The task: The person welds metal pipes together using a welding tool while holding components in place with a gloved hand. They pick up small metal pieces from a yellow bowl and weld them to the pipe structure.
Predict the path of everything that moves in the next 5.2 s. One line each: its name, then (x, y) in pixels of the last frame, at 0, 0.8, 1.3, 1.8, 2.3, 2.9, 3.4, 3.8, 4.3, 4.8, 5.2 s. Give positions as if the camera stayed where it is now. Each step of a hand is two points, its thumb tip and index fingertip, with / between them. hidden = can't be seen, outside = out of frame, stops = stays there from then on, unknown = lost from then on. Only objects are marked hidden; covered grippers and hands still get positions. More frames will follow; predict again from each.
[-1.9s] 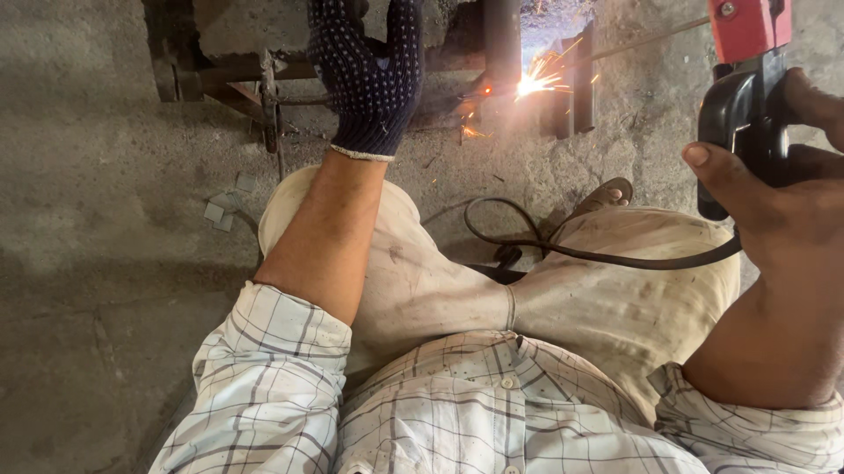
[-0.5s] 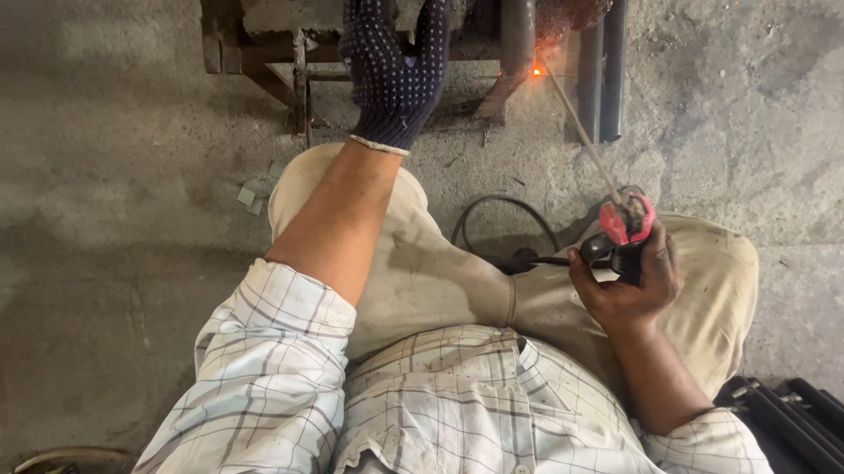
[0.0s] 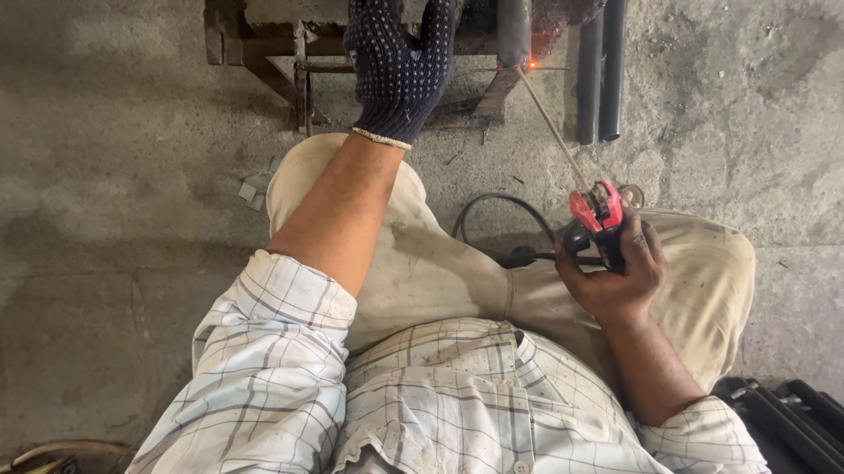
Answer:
red and black welding electrode holder: (600, 224) (600, 218) (601, 217) (603, 217) (602, 216) (635, 213) (711, 181) (684, 211) (669, 253) (648, 269) (654, 316)
dark steel pipe: (514, 33) (514, 33) (514, 33) (514, 33) (514, 33) (514, 33) (514, 33) outside outside outside outside
right hand: (564, 241)/(619, 200) (565, 234)/(615, 194) (562, 233)/(621, 197) (563, 233)/(617, 199) (563, 234)/(626, 196) (590, 228)/(639, 197) (745, 167)/(716, 163) (707, 197)/(679, 200) (695, 244)/(662, 242) (663, 263)/(640, 264) (675, 310)/(648, 308)

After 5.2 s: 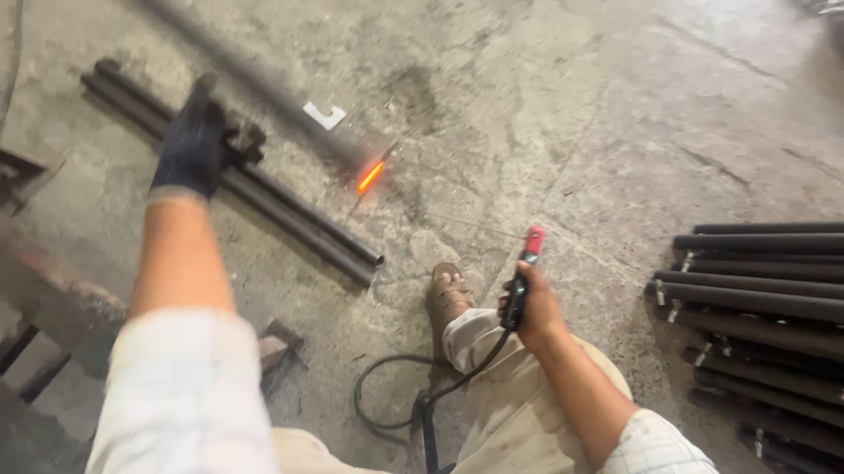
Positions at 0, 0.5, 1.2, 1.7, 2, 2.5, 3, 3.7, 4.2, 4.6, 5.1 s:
red and black welding electrode holder: (522, 276) (547, 273) (512, 238) (486, 244) (477, 256) (455, 253) (430, 248) (432, 244) (424, 237) (414, 236) (411, 238)
dark steel pipe: (257, 86) (408, 260) stops
dark steel pipe: (231, 182) (231, 182) (308, 171) (238, 151) (148, 221) (142, 416) (70, 451) (161, 437) (211, 423) (233, 403) (239, 412)
left hand: (222, 100)/(210, 82) (346, 228)/(333, 240) (384, 233)/(367, 245) (339, 210)/(328, 206) (230, 220)/(234, 222) (309, 383)/(287, 369) (341, 351)/(313, 338) (299, 351)/(244, 343) (267, 352)/(220, 336) (263, 342)/(213, 331) (243, 358)/(216, 342)
right hand: (524, 261)/(516, 275) (554, 259)/(541, 265) (518, 231)/(507, 232) (490, 233)/(482, 237) (473, 240)/(470, 251) (444, 244)/(449, 248) (413, 244)/(418, 242) (417, 242)/(424, 240) (409, 236)/(418, 234) (399, 236)/(410, 234) (396, 239)/(406, 238)

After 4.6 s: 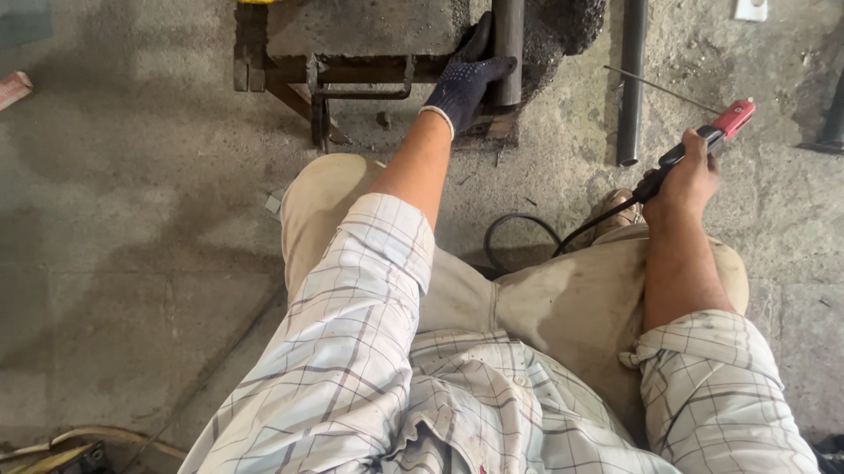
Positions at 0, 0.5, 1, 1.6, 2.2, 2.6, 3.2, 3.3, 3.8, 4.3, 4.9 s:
red and black welding electrode holder: (695, 147) (692, 146) (688, 147) (689, 144) (691, 151) (697, 179) (688, 178) (689, 181) (699, 183) stops
dark steel pipe: (508, 53) (506, 63) (504, 61) (507, 63) (521, 14) stops
small flat metal plate: hidden hidden hidden hidden hidden hidden hidden hidden outside outside (525, 138)
left hand: (512, 63)/(490, 11) (504, 49)/(485, 19) (509, 56)/(494, 25) (511, 60)/(495, 32) outside unknown
right hand: (690, 132)/(689, 144) (688, 130)/(684, 141) (685, 129)/(681, 141) (684, 128)/(681, 139) (690, 131)/(686, 143) (698, 162)/(689, 176) (693, 159)/(685, 171) (691, 161)/(685, 173) (700, 166)/(693, 177) (696, 169)/(690, 178) (646, 211)/(707, 184)

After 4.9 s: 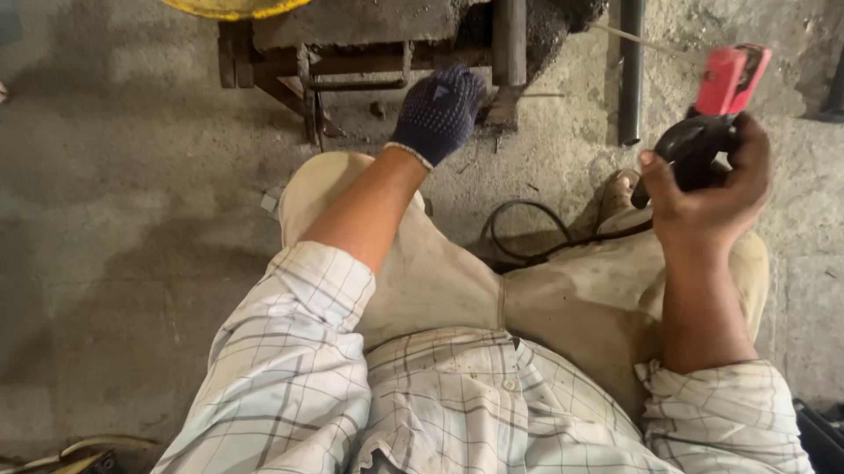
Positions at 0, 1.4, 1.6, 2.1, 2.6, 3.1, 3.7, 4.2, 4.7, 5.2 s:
red and black welding electrode holder: (709, 121) (612, 175) (602, 178) (611, 184) (603, 182) (600, 180) (657, 154) (673, 121) (614, 96) (627, 90)
right hand: (655, 158)/(719, 125) (572, 217)/(628, 161) (567, 215)/(626, 161) (572, 218)/(625, 156) (569, 214)/(620, 153) (567, 215)/(619, 155) (600, 205)/(676, 142) (619, 187)/(693, 116) (584, 155)/(614, 77) (591, 137)/(604, 87)

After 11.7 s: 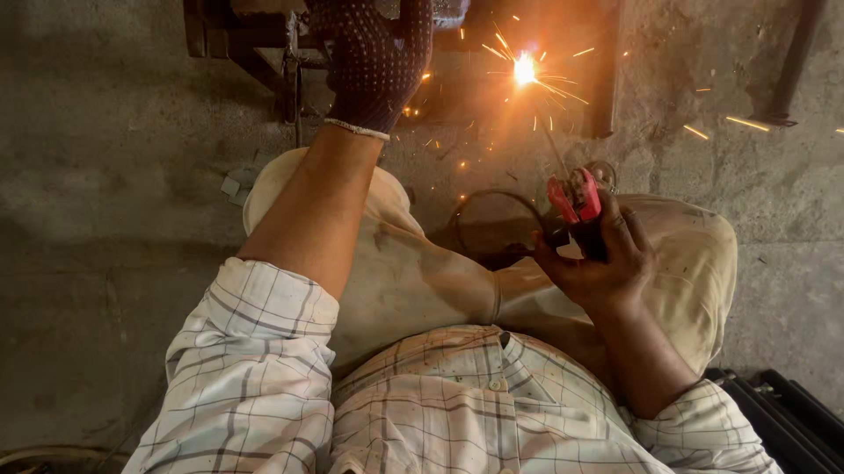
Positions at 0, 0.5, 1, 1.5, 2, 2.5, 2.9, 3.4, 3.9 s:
red and black welding electrode holder: (582, 213) (585, 211) (585, 208) (777, 141) (678, 151) (691, 187) (698, 223) (706, 264) (712, 279)
dark steel pipe: (525, 33) (525, 33) (525, 33) (525, 33) outside outside outside outside (741, 24)
small flat metal plate: hidden hidden hidden (509, 78) (473, 89) (441, 99) (409, 87) (602, 65) (729, 87)
right hand: (540, 228)/(593, 181) (542, 226)/(602, 174) (544, 227)/(601, 174) (817, 135)/(768, 124) (677, 135)/(667, 141) (684, 174)/(676, 175) (693, 214)/(689, 212) (707, 254)/(699, 252) (715, 274)/(702, 265)

